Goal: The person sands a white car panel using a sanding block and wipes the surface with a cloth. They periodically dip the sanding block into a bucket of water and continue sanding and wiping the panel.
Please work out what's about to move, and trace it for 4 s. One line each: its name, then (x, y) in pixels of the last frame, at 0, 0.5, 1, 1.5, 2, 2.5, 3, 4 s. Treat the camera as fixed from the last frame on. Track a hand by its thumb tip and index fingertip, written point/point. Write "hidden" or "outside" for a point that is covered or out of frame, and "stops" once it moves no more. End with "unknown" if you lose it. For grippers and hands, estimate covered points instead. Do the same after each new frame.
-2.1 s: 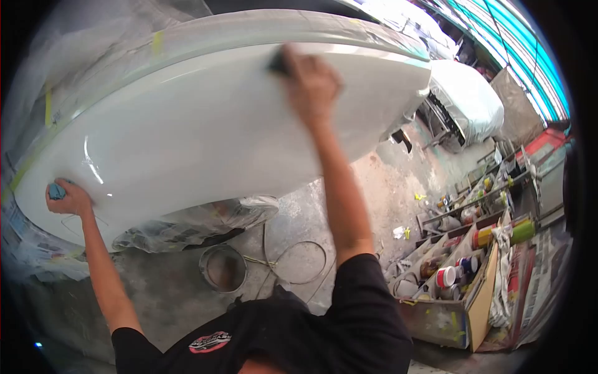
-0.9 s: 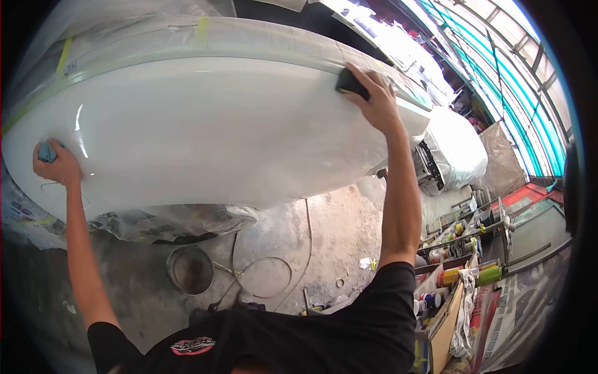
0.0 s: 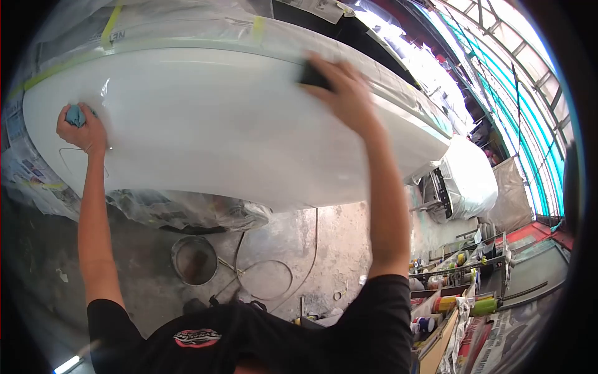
black sanding block: (318, 76) (337, 80) (365, 92) (304, 76) (243, 62) (172, 61) (138, 57) (317, 82)
right hand: (309, 89)/(310, 55) (331, 91)/(332, 59) (356, 104)/(356, 71) (299, 91)/(299, 53) (239, 78)/(237, 37) (170, 76)/(164, 38) (124, 74)/(120, 40) (311, 93)/(310, 58)

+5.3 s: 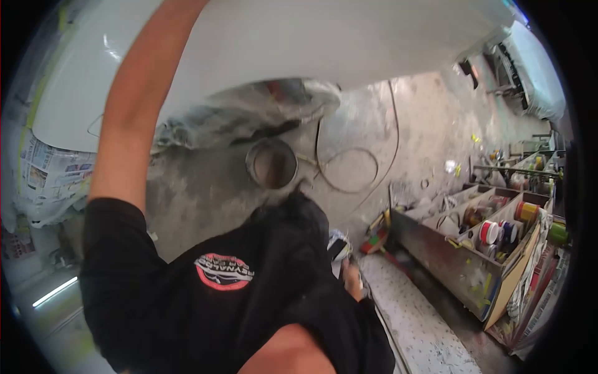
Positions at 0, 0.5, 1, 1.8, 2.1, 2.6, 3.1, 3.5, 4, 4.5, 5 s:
black sanding block: hidden (319, 167) (263, 195) (269, 200) (272, 201) (327, 215) (333, 220) (366, 94) outside outside outside
blue cloth: hidden (313, 135) (261, 166) (271, 160) (276, 157) outside outside outside (79, 50) stops

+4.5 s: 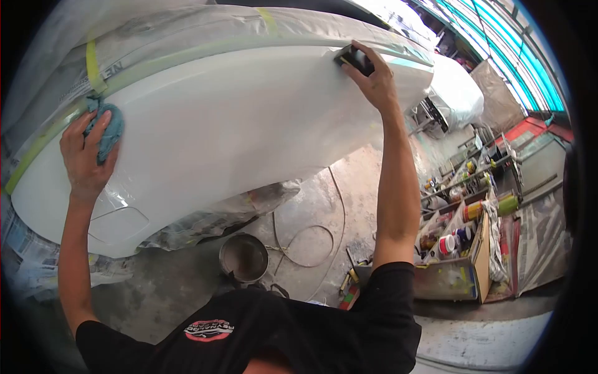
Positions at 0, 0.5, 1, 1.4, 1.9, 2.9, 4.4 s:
black sanding block: (355, 60) (328, 55) (300, 50) (287, 52) (376, 72) (347, 58) (240, 60)
blue cloth: (107, 127) (106, 125) (106, 126) (106, 124) (126, 107) (111, 123) (77, 148)
left hand: (110, 140)/(106, 113) (110, 141)/(106, 113) (110, 138)/(105, 113) (110, 138)/(104, 110) (124, 123)/(126, 91) (117, 132)/(110, 107) (82, 155)/(71, 138)
right hand: (344, 66)/(351, 41) (315, 68)/(308, 36) (287, 67)/(276, 35) (276, 71)/(264, 35) (367, 81)/(373, 57) (344, 68)/(347, 39) (244, 76)/(234, 36)

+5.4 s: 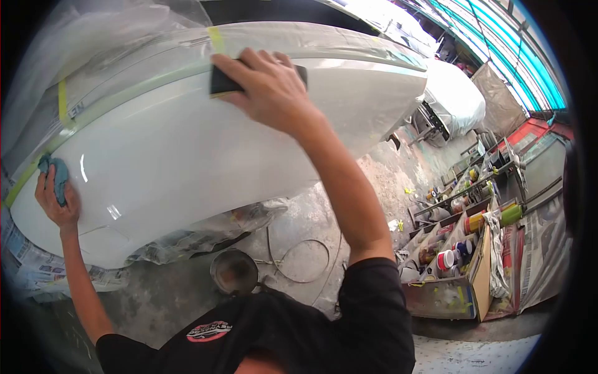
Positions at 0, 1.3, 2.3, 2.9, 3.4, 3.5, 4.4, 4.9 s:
black sanding block: (250, 79) (267, 74) (348, 80) (345, 63) (285, 67) (315, 65) (366, 63) (277, 69)
blue cloth: (58, 177) (56, 176) (57, 177) (58, 177) (58, 177) (59, 177) (324, 86) (165, 173)
left hand: (62, 181)/(50, 168) (61, 182)/(50, 167) (63, 180)/(50, 168) (63, 180)/(51, 168) (62, 180)/(51, 168) (62, 180)/(51, 168) (317, 106)/(331, 85) (175, 165)/(151, 168)
right hand: (250, 89)/(242, 53) (264, 85)/(253, 52) (342, 68)/(359, 54) (337, 68)/(353, 47) (279, 84)/(278, 48) (306, 79)/(307, 47) (363, 75)/(362, 45) (264, 89)/(258, 56)

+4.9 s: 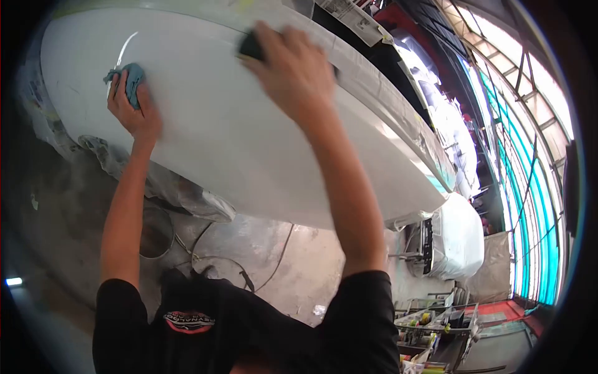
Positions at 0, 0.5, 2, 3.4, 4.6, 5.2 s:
black sanding block: (271, 54) (336, 93) (257, 47) (237, 42) (266, 56) (254, 51)
blue cloth: (130, 82) (124, 80) (115, 76) (110, 79) stops
left hand: (141, 83)/(125, 70) (135, 80)/(119, 70) (124, 77)/(110, 67) (120, 82)/(106, 72) stops
right hand: (245, 65)/(260, 30) (319, 104)/(333, 65) (241, 62)/(249, 26) (231, 57)/(236, 15) (269, 78)/(274, 32) (248, 69)/(253, 24)

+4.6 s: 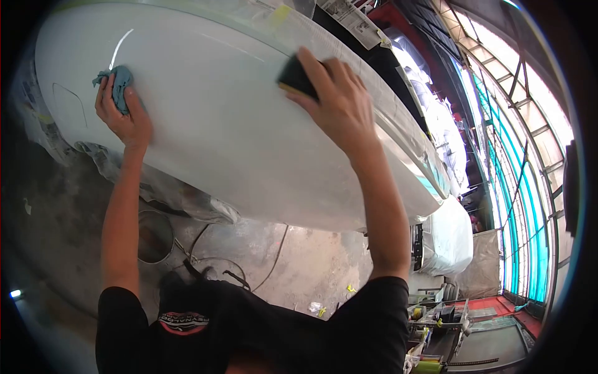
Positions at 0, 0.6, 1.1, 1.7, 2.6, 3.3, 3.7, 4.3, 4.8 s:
black sanding block: (302, 79) (291, 73) (144, 15) (130, 13) (398, 159) (409, 170) (320, 89) (281, 60) (301, 85)
blue cloth: (118, 85) (118, 86) (119, 86) (118, 86) (104, 9) (401, 113) (410, 98) (219, 46) (107, 60)
left hand: (130, 87)/(113, 75) (129, 88)/(112, 76) (132, 90)/(113, 78) (135, 90)/(112, 77) (108, 11)/(99, 2) (390, 120)/(400, 109) (398, 86)/(398, 80) outside (119, 55)/(100, 47)
right hand: (301, 102)/(314, 57) (281, 90)/(293, 45) (145, 33)/outside (128, 30)/outside (388, 164)/(410, 142) (394, 176)/(419, 152) (312, 105)/(328, 66) (257, 79)/(270, 40) (276, 98)/(288, 59)

